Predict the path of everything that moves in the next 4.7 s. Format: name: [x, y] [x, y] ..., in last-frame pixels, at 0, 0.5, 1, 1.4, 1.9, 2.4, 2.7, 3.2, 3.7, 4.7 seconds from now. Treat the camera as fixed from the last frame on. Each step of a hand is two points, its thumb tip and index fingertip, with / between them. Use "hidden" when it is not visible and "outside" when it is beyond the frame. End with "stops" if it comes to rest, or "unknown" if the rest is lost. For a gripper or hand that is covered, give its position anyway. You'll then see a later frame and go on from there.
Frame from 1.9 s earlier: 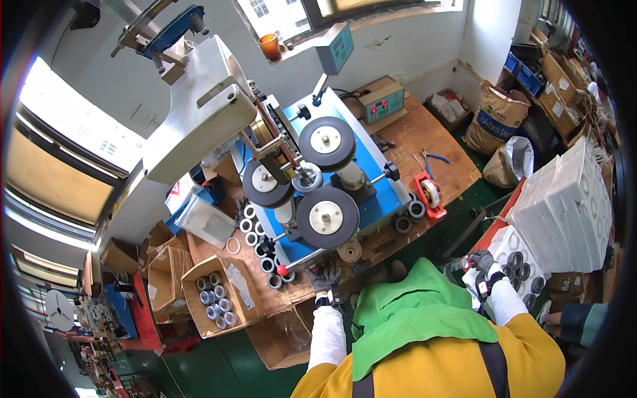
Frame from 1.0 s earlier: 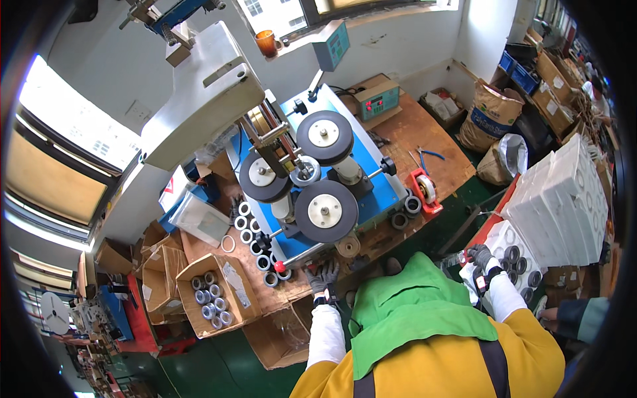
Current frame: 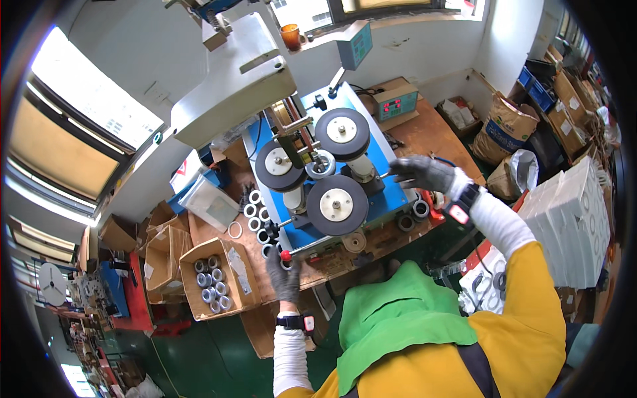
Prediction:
silver tape-wrapped ring core: [320, 164] [320, 164] [326, 167] [319, 172] [315, 173] [351, 187] [392, 223] [327, 303] [271, 286] [275, 284]
black swing roller with red-knobbed lever: [336, 205] [342, 205] [315, 234] [308, 247] stops
left hand: [295, 259]/[279, 250] [303, 256]/[299, 251] [333, 302]/[327, 297] [314, 180]/[322, 179] [311, 166]/[319, 165] [352, 189]/[351, 184] [393, 229]/[389, 224] [326, 305]/[323, 301] [270, 282]/[266, 285] [265, 295]/[266, 294]
right hand: [406, 173]/[393, 168] [333, 166]/[332, 174] [330, 169]/[328, 178] [329, 164]/[330, 176] [315, 156]/[316, 150] [344, 168]/[347, 173] [354, 192]/[358, 199] [408, 233]/[408, 235] [457, 273]/[451, 279] [501, 277]/[511, 268]

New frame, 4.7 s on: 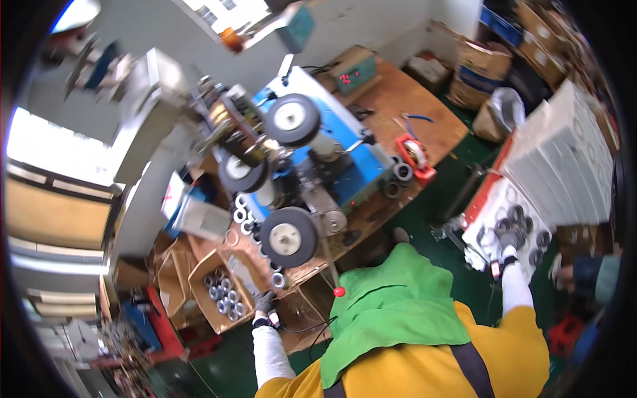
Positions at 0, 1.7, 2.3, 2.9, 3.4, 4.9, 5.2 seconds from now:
dark ring core: [511, 237] [280, 160] stops
black swing roller with red-knobbed lever: [288, 238] [288, 238] [288, 238] [303, 208] [307, 187] [304, 192] [304, 192]
left hand: [274, 293]/[274, 292] [281, 176]/[291, 171] [257, 200]/[270, 191] [299, 259]/[307, 263] [280, 231]/[281, 231] [243, 251]/[247, 245] [262, 226]/[265, 215]
right hand: [503, 224]/[512, 213] [296, 171]/[279, 141] [310, 152]/[286, 150] [307, 156]/[287, 148] [319, 134]/[310, 124] [209, 94]/[207, 92] [272, 173]/[275, 168]

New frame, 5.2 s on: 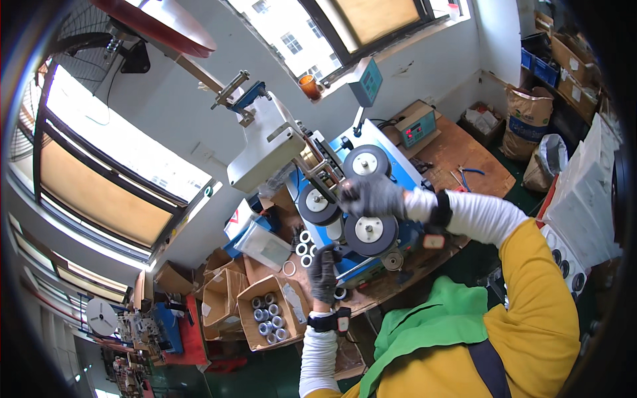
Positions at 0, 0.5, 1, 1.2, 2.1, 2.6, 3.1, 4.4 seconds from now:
left hand: [327, 255]/[331, 246] [386, 262]/[387, 256] [353, 220]/[350, 214] [353, 218]/[350, 213] [347, 218]/[341, 208] [442, 257]/[440, 249] [440, 260]/[442, 259] [344, 363]/[349, 361]
right hand: [346, 208]/[348, 204] [393, 260]/[392, 259] [399, 251]/[398, 247] [402, 246]/[401, 244] [344, 194]/[341, 195] [349, 185]/[341, 178] [350, 182]/[343, 177] [349, 191]/[342, 183]

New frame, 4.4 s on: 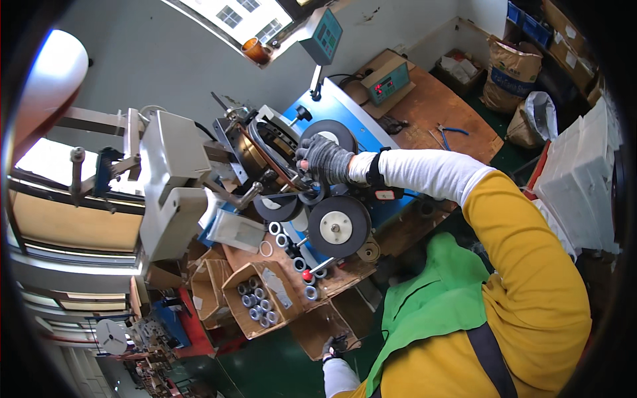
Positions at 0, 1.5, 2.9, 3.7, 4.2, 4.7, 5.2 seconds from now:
silver tape-wrapped ring core: [312, 293] [312, 293] [312, 293] [312, 290] [319, 291] [321, 348] [295, 373]
small black snips: hidden hidden hidden [376, 299] [382, 299] [335, 329] [297, 377]
thin translucent tape strip: hidden hidden hidden hidden hidden [345, 338] [313, 359]
left hand: [337, 337]/[342, 334] [335, 323]/[341, 321] [306, 322]/[311, 320] [322, 294]/[317, 289] [324, 294]/[319, 286] [325, 348]/[315, 336] [296, 372]/[288, 358]
right hand: [311, 176]/[301, 167] [316, 173]/[307, 164] [329, 162]/[326, 158] [389, 302]/[390, 305] [392, 300]/[397, 303] [335, 334]/[340, 339] [315, 387]/[312, 388]

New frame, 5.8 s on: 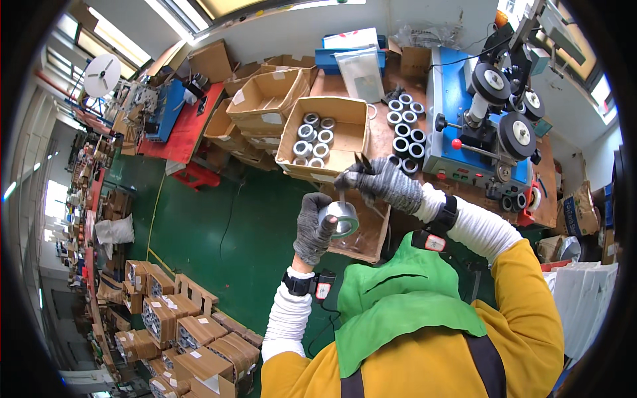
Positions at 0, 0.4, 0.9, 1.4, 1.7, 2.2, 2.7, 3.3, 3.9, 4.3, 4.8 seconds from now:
silver tape-wrapped ring core: [339, 219] [325, 201] [262, 200] [294, 208] [329, 223] [330, 227] [299, 250] [388, 232] [425, 220] [427, 221] [435, 217]
small black snips: [363, 165] [356, 159] [343, 150] [384, 166] [365, 214] [355, 214] [450, 218] [487, 205] stops
thin translucent tape strip: [342, 195] [358, 220] [322, 188] [308, 201] [345, 213] hidden hidden hidden hidden hidden hidden
left hand: [340, 217]/[326, 198] [307, 211]/[308, 199] [254, 197]/[260, 185] [295, 209]/[291, 198] [331, 221]/[328, 216] [332, 227]/[329, 222] [300, 244]/[303, 243] [401, 228]/[394, 225] [439, 214]/[435, 213] [443, 216]/[436, 211] [448, 211]/[446, 216]
right hand: [351, 179]/[344, 186] [344, 171]/[333, 180] [332, 163]/[323, 167] [381, 162]/[371, 178] [366, 216]/[366, 232] [357, 216]/[355, 228] [445, 221]/[443, 219] [487, 219]/[490, 214] [517, 220]/[522, 219] [521, 218]/[523, 220] [516, 235]/[515, 231]

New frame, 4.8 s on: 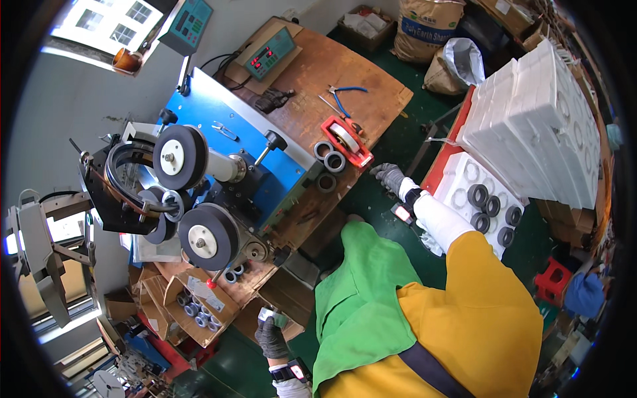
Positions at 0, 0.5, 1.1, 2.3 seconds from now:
left hand: [268, 318]/[273, 314] [272, 325]/[271, 315] [275, 315]/[273, 303] [265, 325]/[266, 303]
right hand: [375, 174]/[371, 171] [367, 162]/[374, 173] [383, 181]/[388, 182] [279, 306]/[260, 289]

